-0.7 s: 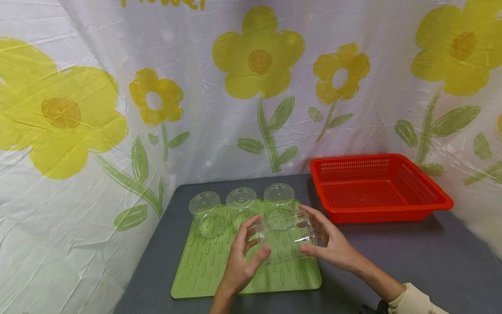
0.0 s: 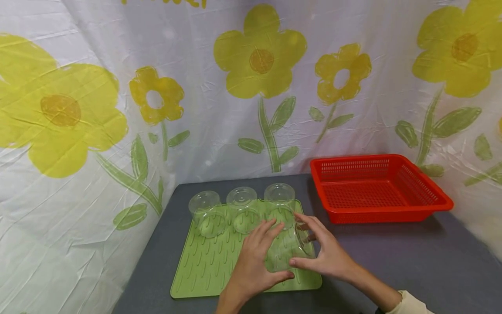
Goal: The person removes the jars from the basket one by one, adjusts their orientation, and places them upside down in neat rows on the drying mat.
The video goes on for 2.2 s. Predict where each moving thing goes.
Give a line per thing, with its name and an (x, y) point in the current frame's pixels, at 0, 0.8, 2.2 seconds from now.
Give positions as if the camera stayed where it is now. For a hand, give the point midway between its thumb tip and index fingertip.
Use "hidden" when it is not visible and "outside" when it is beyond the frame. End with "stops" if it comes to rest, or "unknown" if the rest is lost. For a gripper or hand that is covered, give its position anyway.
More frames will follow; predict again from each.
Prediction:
left hand: (285, 249) (276, 240) (209, 253)

